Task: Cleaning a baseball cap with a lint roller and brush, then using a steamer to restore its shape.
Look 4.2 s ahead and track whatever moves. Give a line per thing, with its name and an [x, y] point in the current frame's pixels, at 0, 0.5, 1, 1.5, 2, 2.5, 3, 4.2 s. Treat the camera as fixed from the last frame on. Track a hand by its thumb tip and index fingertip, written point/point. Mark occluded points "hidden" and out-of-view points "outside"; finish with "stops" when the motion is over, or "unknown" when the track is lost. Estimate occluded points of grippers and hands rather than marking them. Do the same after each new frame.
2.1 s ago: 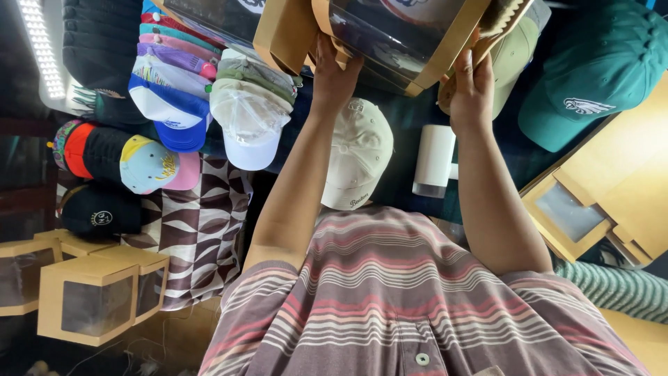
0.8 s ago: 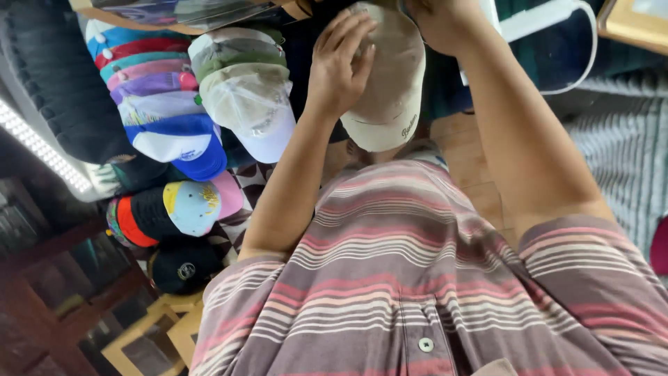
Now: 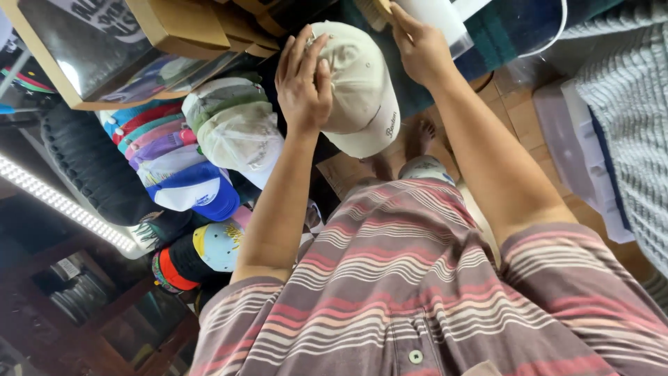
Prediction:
wooden brush: [380, 10] [402, 89] [414, 69] [366, 18] [415, 142] [394, 74] [394, 153] [407, 109]
left hand: [322, 61]/[325, 35] [319, 58]/[322, 35] [318, 57]/[322, 35] [315, 61]/[318, 37] [326, 65]/[322, 40] [339, 82]/[342, 57] [344, 81]/[348, 55] [307, 83]/[304, 43]
right hand: [399, 32]/[394, 8] [426, 116]/[420, 88] [441, 99]/[428, 78] [389, 41]/[380, 16] [424, 170]/[427, 146] [395, 92]/[401, 65] [393, 181]/[402, 160] [402, 138]/[404, 123]

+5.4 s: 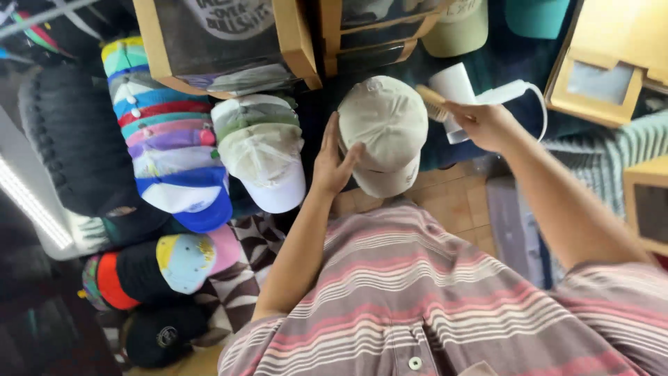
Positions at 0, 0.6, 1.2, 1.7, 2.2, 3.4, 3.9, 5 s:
wooden brush: [438, 103] [424, 93] [386, 117] [354, 114] [325, 107] [323, 103] [325, 115] [331, 177]
left hand: [358, 143]/[333, 111] [356, 130]/[331, 119] [427, 134]/[404, 125] [352, 148]/[334, 125] [326, 124]/[320, 104] [317, 106]/[323, 95] [321, 145]/[318, 124] [332, 190]/[324, 178]
right hand: [460, 112]/[452, 105] [445, 110]/[433, 93] [429, 160]/[416, 118] [388, 96]/[371, 82] [379, 95]/[371, 82] [381, 91]/[368, 81] [382, 91]/[372, 82] [392, 96]/[369, 99]

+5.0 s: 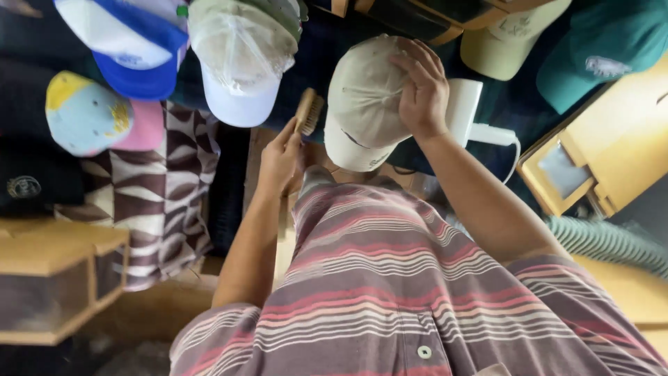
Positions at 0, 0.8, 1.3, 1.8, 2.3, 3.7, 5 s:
wooden brush: [305, 117] [327, 118] [366, 171] [336, 157] [323, 117] [324, 165] [319, 87]
left hand: [298, 130]/[296, 113] [337, 142]/[323, 126] [372, 193]/[356, 176] [347, 180]/[330, 165] [324, 139]/[318, 120] [329, 188]/[323, 179] [335, 124]/[329, 101]
right hand: [415, 70]/[391, 57] [364, 61]/[368, 54] [361, 59]/[356, 53] [364, 58]/[350, 53] [365, 54]/[359, 49] [361, 52]/[365, 44] [421, 42]/[401, 31]

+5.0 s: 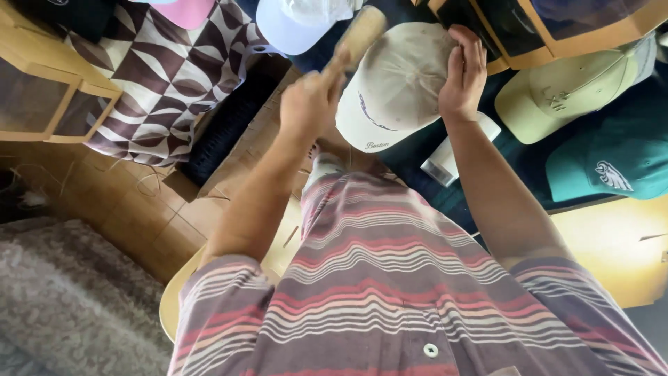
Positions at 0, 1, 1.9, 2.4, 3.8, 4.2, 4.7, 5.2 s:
wooden brush: [353, 44] [471, 56] [409, 3] [413, 14] [367, 43] [370, 36] [346, 143] [353, 155]
left hand: [349, 87]/[355, 61] [427, 68]/[464, 50] [384, 9]/[403, 1] [374, 17]/[397, 3] [351, 49]/[360, 40] [354, 58]/[356, 43] [337, 162]/[335, 142] [342, 177]/[343, 158]
right hand: [460, 52]/[448, 34] [422, 109]/[453, 76] [439, 56]/[457, 45] [439, 68]/[452, 52] [451, 84]/[462, 65] [446, 86]/[463, 66] [442, 96]/[463, 69] [438, 94]/[461, 72]

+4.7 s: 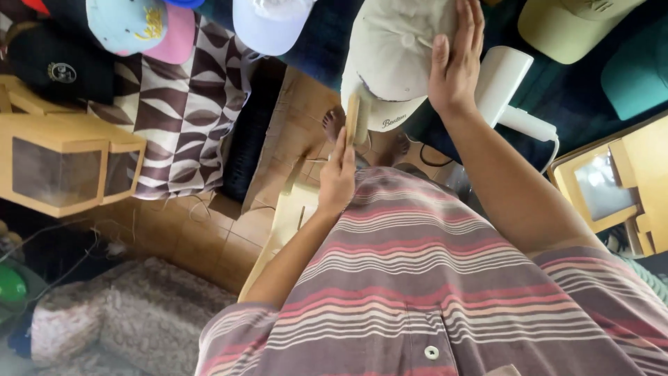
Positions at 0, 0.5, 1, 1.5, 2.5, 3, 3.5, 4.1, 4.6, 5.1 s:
wooden brush: [355, 125] [366, 135] [469, 105] [485, 81] [464, 46] [472, 41] [389, 161] [375, 158] [440, 96] [445, 82]
left hand: [350, 148]/[343, 128] [362, 161]/[356, 141] [424, 140]/[448, 115] [411, 114]/[425, 99] [359, 67]/outside [359, 65]/outside [359, 70]/outside [361, 71]/[369, 5] [358, 70]/[366, 3] [339, 91]/[340, 51]
right hand: [443, 41]/outside [439, 40]/[461, 4] [477, 143]/[469, 139] [465, 110]/[461, 98] [440, 86]/[460, 64] [459, 79]/[473, 58] [378, 182]/[391, 168] [361, 178]/[377, 165] [426, 115]/[446, 103] [426, 110]/[439, 99]

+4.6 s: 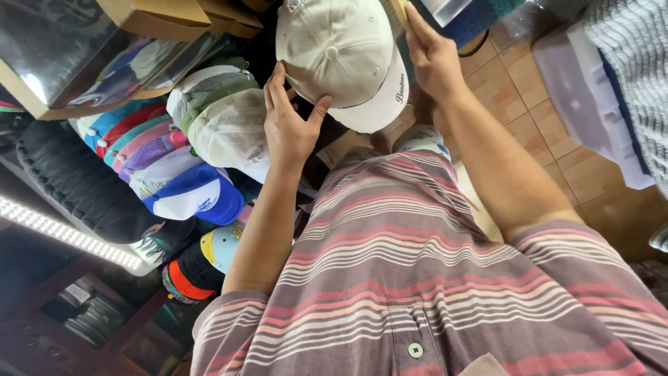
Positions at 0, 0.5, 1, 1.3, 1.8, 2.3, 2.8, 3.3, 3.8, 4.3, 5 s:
wooden brush: [399, 15] [389, 3] [395, 14] [395, 14] [395, 14] [395, 14] [395, 14] [395, 14] [395, 14] hidden hidden
white handheld steamer: [447, 8] [447, 8] [447, 8] [447, 8] [447, 8] [447, 8] [447, 8] outside [414, 5] [297, 72] [230, 118]
left hand: [330, 98]/[280, 65] [342, 123]/[311, 104] [332, 105]/[313, 90] [327, 106]/[307, 94] [332, 113]/[308, 103] [330, 117]/[308, 107] [352, 97]/[337, 79] [337, 144]/[317, 130] [347, 125]/[335, 117] [350, 127]/[346, 111] [351, 139]/[342, 118]
right hand: [411, 39]/[410, 10] [407, 36]/[403, 16] [423, 40]/[407, 25] outside outside outside outside outside [434, 40]/outside [339, 93]/[334, 47] [277, 117]/[269, 88]

